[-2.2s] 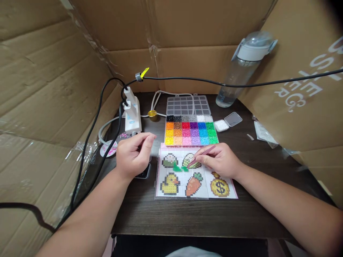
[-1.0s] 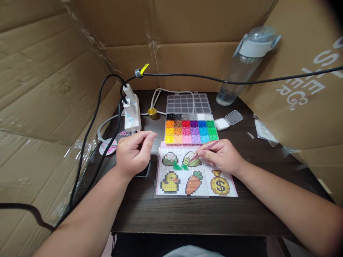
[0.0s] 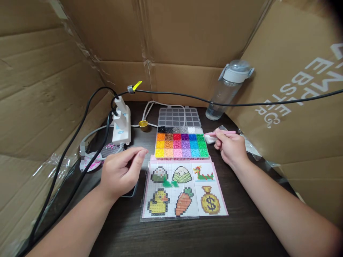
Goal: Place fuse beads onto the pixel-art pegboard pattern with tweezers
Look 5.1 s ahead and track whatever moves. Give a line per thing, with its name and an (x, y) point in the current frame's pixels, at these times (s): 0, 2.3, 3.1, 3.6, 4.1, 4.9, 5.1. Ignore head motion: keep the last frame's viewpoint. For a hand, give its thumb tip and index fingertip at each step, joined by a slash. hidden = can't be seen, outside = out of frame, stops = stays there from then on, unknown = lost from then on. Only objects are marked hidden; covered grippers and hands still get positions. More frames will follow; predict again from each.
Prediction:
pink tweezers: (220, 133) hidden (192, 171) (192, 173) (199, 161) (212, 137) (210, 140)

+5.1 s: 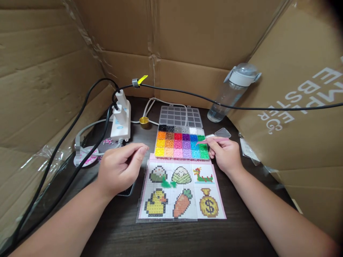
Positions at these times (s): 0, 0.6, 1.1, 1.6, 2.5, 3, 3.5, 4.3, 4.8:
pink tweezers: (212, 141) (213, 142) (215, 141) (218, 137) (214, 140) (227, 137) (226, 138) (212, 157) (196, 174)
left hand: (144, 150)/(148, 151) (144, 151)/(147, 151) (144, 151)/(147, 151) (145, 151)/(148, 152) (144, 150)/(148, 151) (142, 146)/(146, 148) (129, 138)/(142, 149) (147, 152)/(111, 165) (144, 149)/(112, 164)
right hand: (208, 139)/(203, 143) (208, 139)/(204, 142) (212, 137)/(206, 140) (215, 134)/(209, 136) (210, 138)/(205, 142) (221, 134)/(217, 140) (220, 134)/(214, 140) (204, 160)/(203, 156) (189, 177)/(186, 178)

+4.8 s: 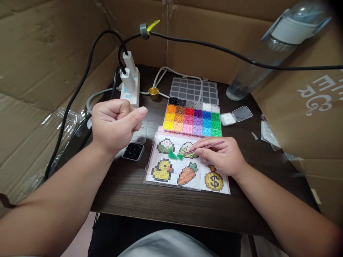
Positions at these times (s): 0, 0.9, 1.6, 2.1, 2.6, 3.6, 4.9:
pink tweezers: (203, 148) (205, 145) (244, 112) (240, 115) (202, 147) (202, 147) (228, 119)
left hand: (149, 113)/(115, 125) (148, 113)/(115, 125) (144, 117)/(115, 126) (144, 116)/(115, 127) (142, 112)/(127, 131) (148, 113)/(132, 134) (146, 113)/(124, 131)
right hand: (195, 150)/(191, 150) (196, 148)/(193, 148) (237, 107)/(232, 109) (232, 113)/(225, 113) (193, 151)/(189, 150) (192, 151)/(188, 151) (221, 119)/(217, 121)

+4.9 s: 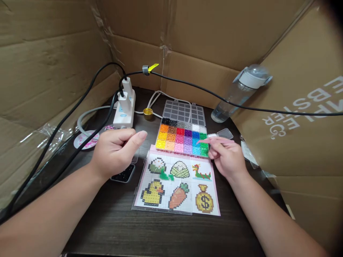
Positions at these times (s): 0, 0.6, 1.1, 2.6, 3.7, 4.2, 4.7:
pink tweezers: (215, 141) (192, 170) (192, 170) (193, 168) stops
right hand: (209, 141)/(206, 143) (184, 173)/(181, 174) (184, 173)/(181, 174) (184, 172)/(181, 172) stops

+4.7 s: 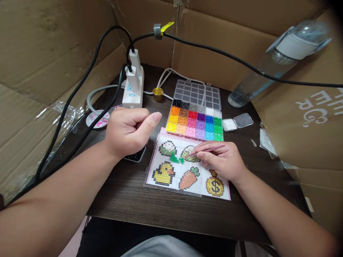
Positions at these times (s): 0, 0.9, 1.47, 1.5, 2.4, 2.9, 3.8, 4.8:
pink tweezers: (206, 151) (227, 131) (245, 122) (242, 122) (206, 152) (216, 137) (243, 120) (202, 154)
right hand: (197, 154)/(194, 154) (222, 128)/(217, 129) (237, 118)/(231, 119) (235, 120)/(229, 121) (194, 156)/(192, 154) (213, 136)/(208, 137) (235, 117)/(229, 118) (194, 156)/(189, 157)

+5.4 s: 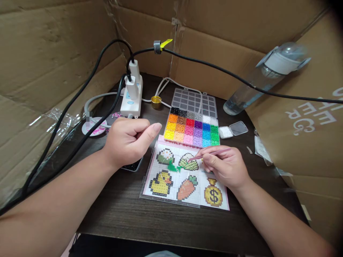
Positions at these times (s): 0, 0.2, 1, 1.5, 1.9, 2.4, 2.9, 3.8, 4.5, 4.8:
pink tweezers: (208, 155) (228, 137) (240, 125) (239, 128) (239, 128) (215, 149) (204, 158) (205, 156) (204, 157) (204, 158)
right hand: (203, 156)/(198, 157) (222, 135)/(218, 137) (234, 121)/(231, 124) (231, 123)/(230, 127) (232, 123)/(232, 127) (209, 149)/(205, 151) (196, 160)/(193, 163) (196, 157)/(193, 160) (196, 159)/(194, 162) (194, 160)/(192, 161)

